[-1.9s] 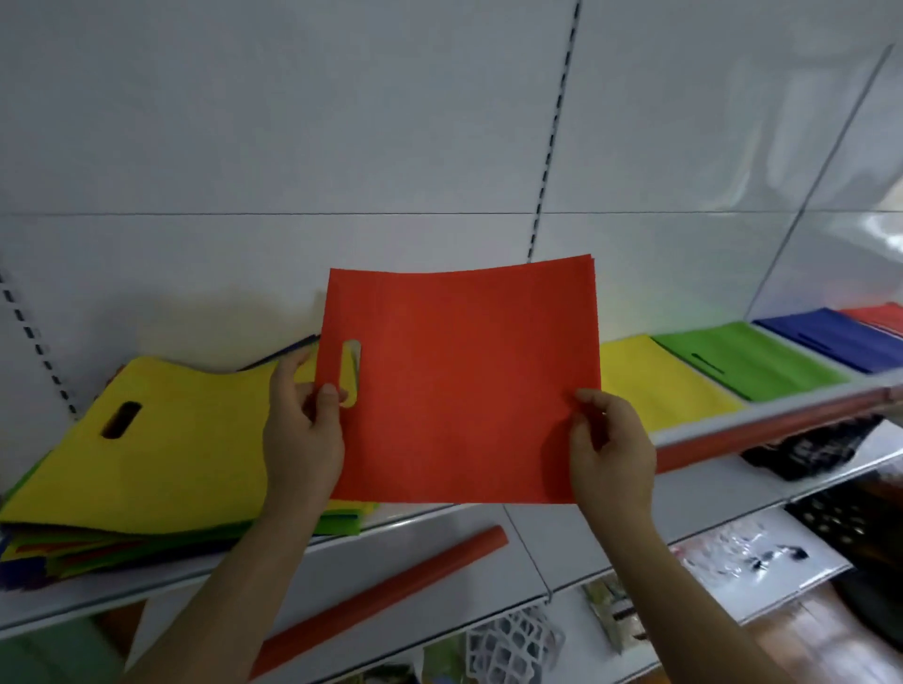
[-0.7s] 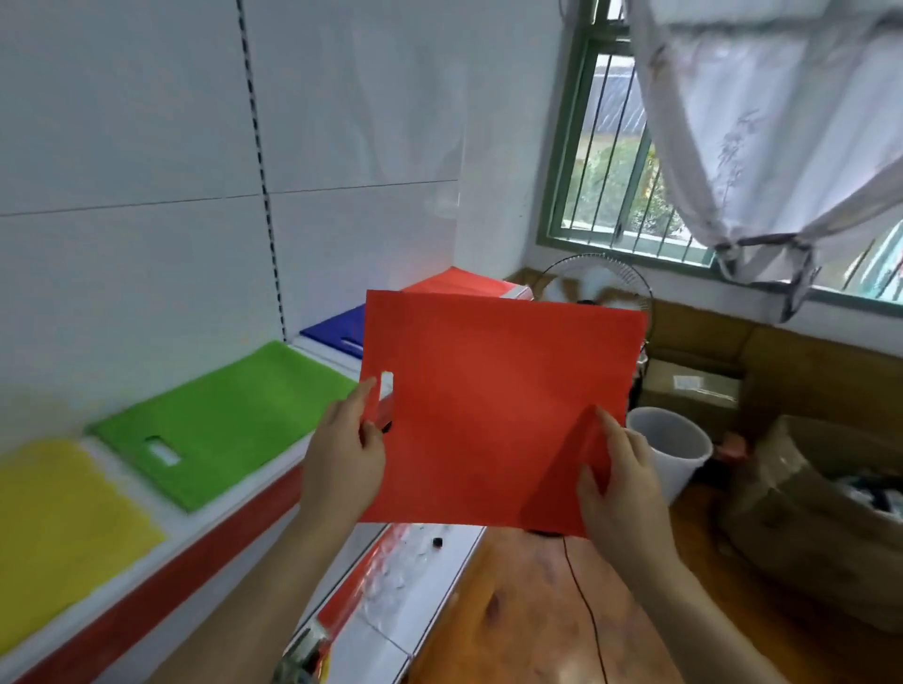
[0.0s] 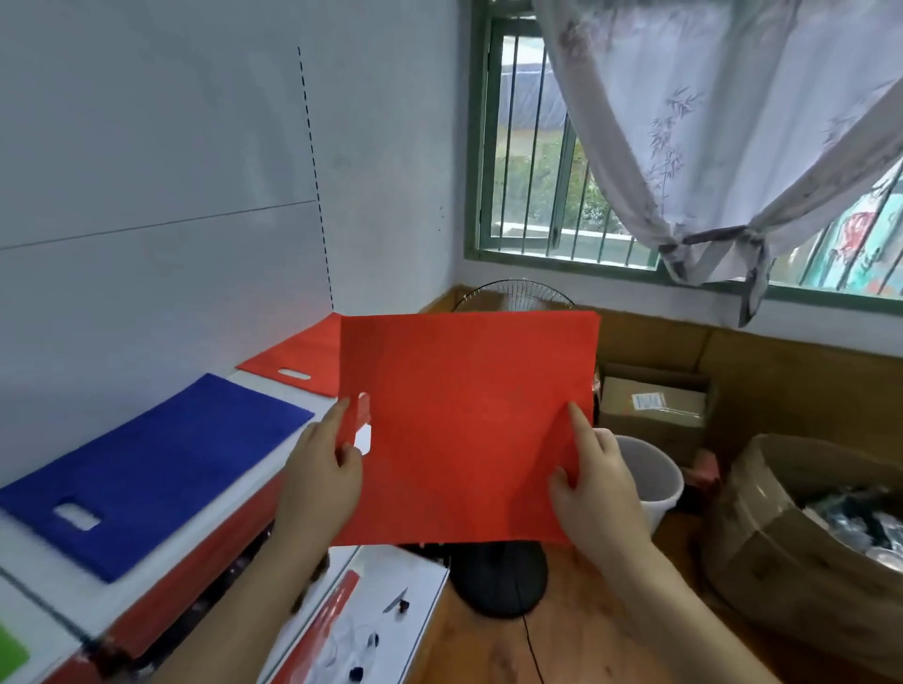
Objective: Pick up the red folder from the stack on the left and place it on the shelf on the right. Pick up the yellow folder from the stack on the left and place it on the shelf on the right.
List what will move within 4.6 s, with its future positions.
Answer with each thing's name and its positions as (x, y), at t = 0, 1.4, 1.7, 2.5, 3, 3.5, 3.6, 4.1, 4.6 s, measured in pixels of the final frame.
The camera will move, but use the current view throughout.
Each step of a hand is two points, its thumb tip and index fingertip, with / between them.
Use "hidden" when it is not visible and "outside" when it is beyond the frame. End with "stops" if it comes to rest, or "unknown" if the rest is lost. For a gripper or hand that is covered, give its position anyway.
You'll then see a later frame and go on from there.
red bag-like folder with handle slot: (466, 427) (338, 356) (338, 356) (339, 349) (291, 373) stops
left hand: (345, 444)/(346, 397) (290, 388)/(277, 387) (301, 378)/(284, 392) (307, 373)/(275, 376) (265, 421)/(206, 429) outside outside unknown
right hand: (563, 475)/(579, 406) (385, 339)/(374, 328) (373, 345)/(374, 338) (365, 339)/(359, 329) (321, 375)/(295, 357) (144, 682)/(69, 645) outside unknown

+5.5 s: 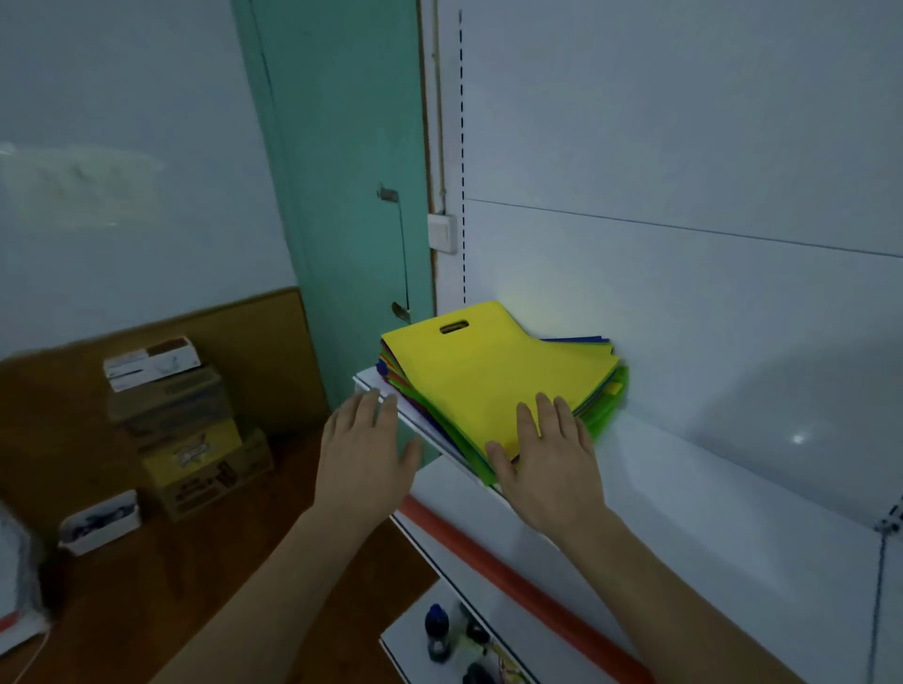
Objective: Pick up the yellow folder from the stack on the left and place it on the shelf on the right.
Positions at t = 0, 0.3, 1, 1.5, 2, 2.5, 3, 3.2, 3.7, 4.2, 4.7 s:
yellow bag-like folder with handle slot: (491, 368) (491, 368) (517, 386) (529, 398) (568, 337) (655, 404) outside outside outside outside outside
left hand: (419, 436)/(393, 398) (437, 383)/(420, 352) (442, 387)/(463, 358) (449, 356)/(455, 327) (457, 321)/(463, 319) (517, 343)/(530, 349) (784, 559)/(812, 552) outside outside outside outside
right hand: (492, 449)/(526, 424) (498, 412)/(538, 403) (500, 412)/(548, 410) (584, 445)/(625, 423) (601, 404)/(605, 405) (714, 512)/(733, 503) outside unknown

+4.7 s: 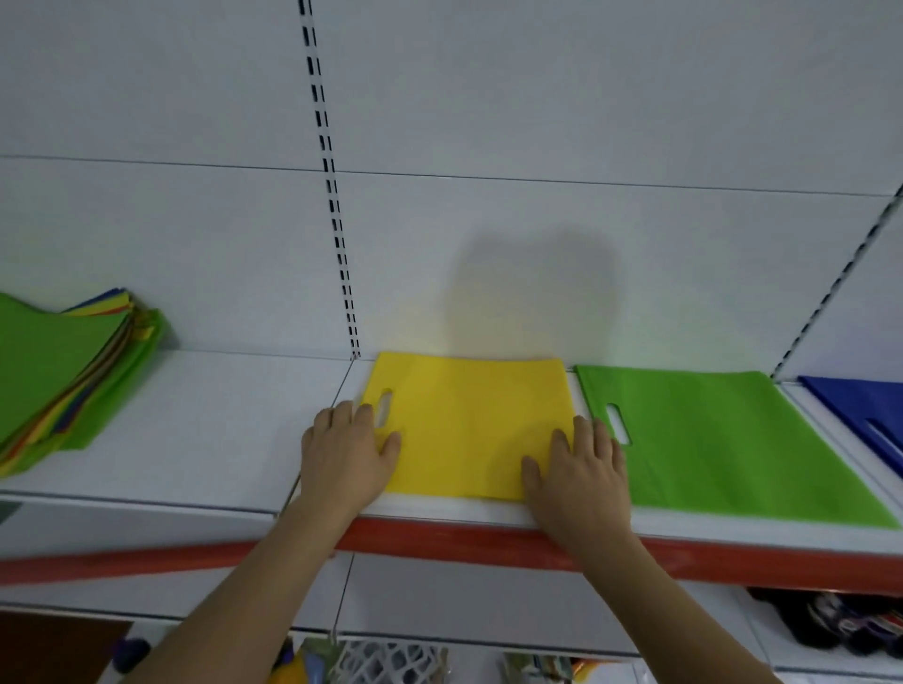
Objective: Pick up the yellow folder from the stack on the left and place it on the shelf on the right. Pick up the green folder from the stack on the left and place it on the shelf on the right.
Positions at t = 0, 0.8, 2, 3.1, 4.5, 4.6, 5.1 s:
green bag-like folder with handle slot: (42, 353) (42, 353) (5, 378) outside (128, 407) (187, 444) outside
left hand: (396, 436)/(367, 425) outside outside outside (18, 369)/(14, 316) (79, 397)/(91, 354) (432, 544)/(459, 498)
right hand: (530, 463)/(560, 446) (120, 524)/(193, 463) (18, 415)/(85, 400) (88, 417)/(98, 411) (196, 549)/(199, 504) (251, 619)/(264, 565) outside

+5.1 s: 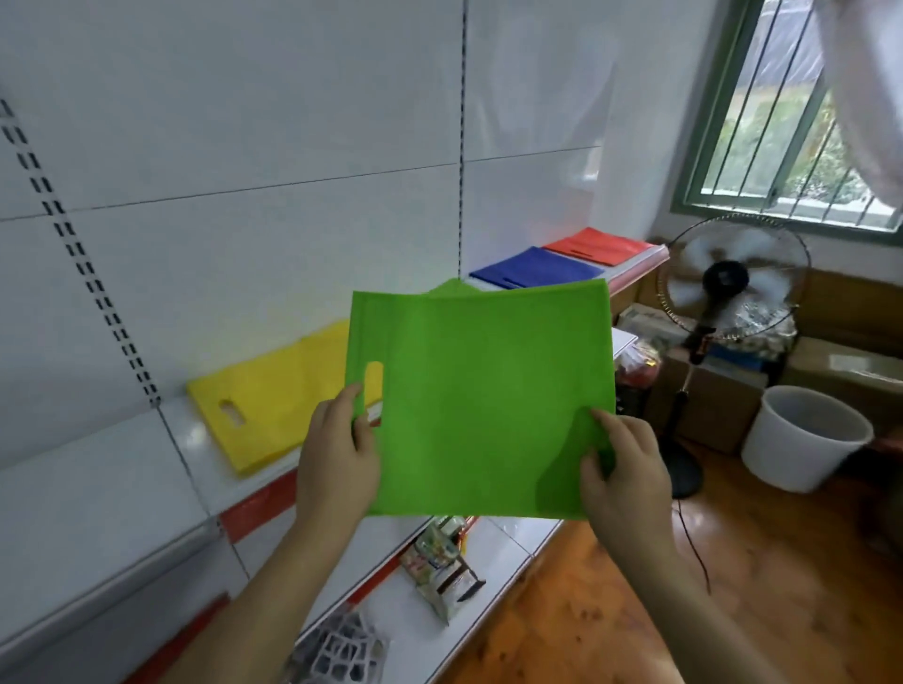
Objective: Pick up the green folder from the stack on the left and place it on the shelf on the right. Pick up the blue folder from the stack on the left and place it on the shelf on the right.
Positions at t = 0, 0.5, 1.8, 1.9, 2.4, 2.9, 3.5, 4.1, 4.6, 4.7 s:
green bag-like folder with handle slot: (480, 403) (509, 329) (437, 332) (437, 332) (434, 320) stops
left hand: (358, 422)/(356, 389) (430, 345)/(425, 322) (414, 344)/(398, 353) (413, 343)/(398, 353) (421, 335)/(387, 338) (352, 391)/(300, 400) outside outside outside outside
right hand: (595, 463)/(592, 418) (599, 348)/(590, 319) (487, 316)/(486, 315) (483, 317)/(484, 313) (480, 310)/(477, 296) (402, 362)/(392, 341) (40, 661)/(27, 590) outside outside outside

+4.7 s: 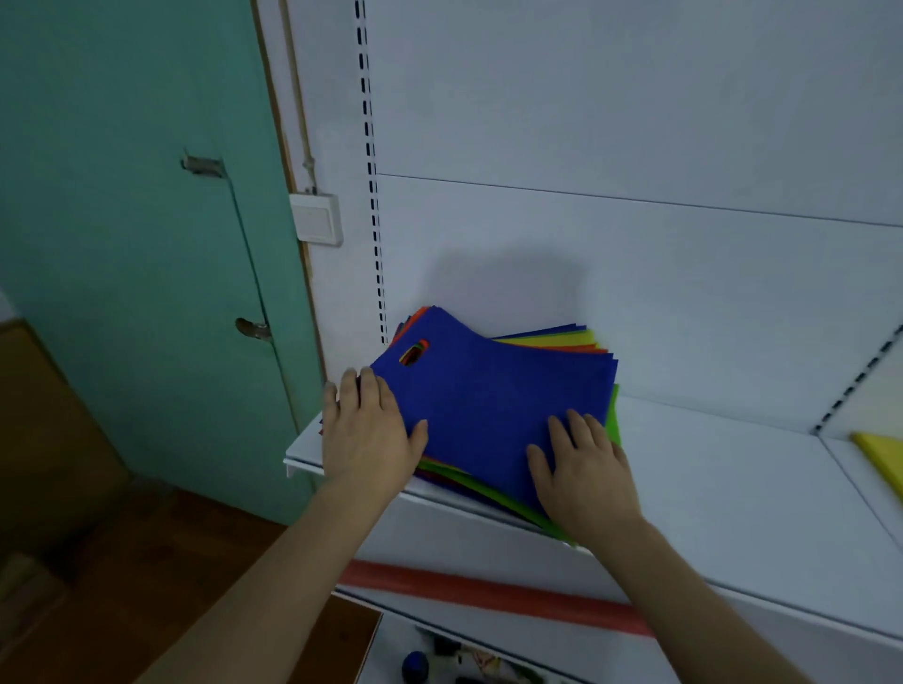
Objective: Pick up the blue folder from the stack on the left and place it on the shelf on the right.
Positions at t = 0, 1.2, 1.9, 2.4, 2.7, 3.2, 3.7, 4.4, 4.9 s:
blue bag-like folder with handle slot: (487, 403) (520, 417) (573, 331) (858, 478) outside hidden hidden outside outside
left hand: (422, 423)/(375, 386) (430, 373)/(420, 389) (451, 339)/(463, 350) (648, 411)/(652, 387) outside outside outside outside outside
right hand: (533, 448)/(555, 422) (625, 458)/(610, 455) (687, 432)/(700, 399) outside outside unknown

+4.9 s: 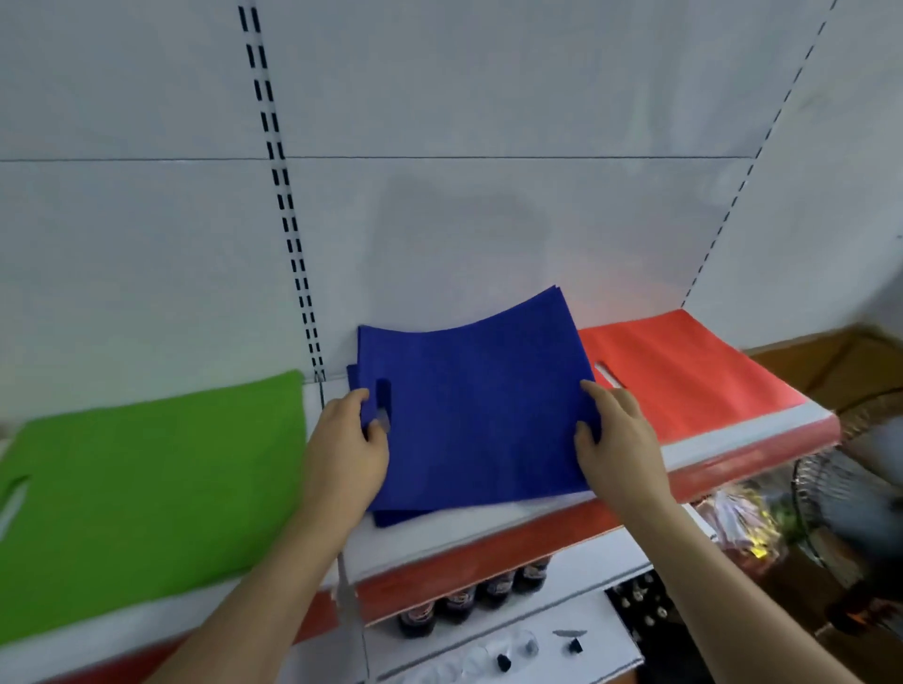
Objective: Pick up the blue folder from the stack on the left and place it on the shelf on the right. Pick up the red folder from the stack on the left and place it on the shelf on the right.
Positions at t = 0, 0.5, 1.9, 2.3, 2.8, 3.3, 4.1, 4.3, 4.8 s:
blue bag-like folder with handle slot: (473, 413) (483, 415) (384, 502) hidden hidden hidden hidden hidden hidden
left hand: (373, 422)/(364, 392) (388, 439)/(357, 438) outside unknown
right hand: (587, 432)/(587, 388) (549, 433)/(564, 403) outside unknown

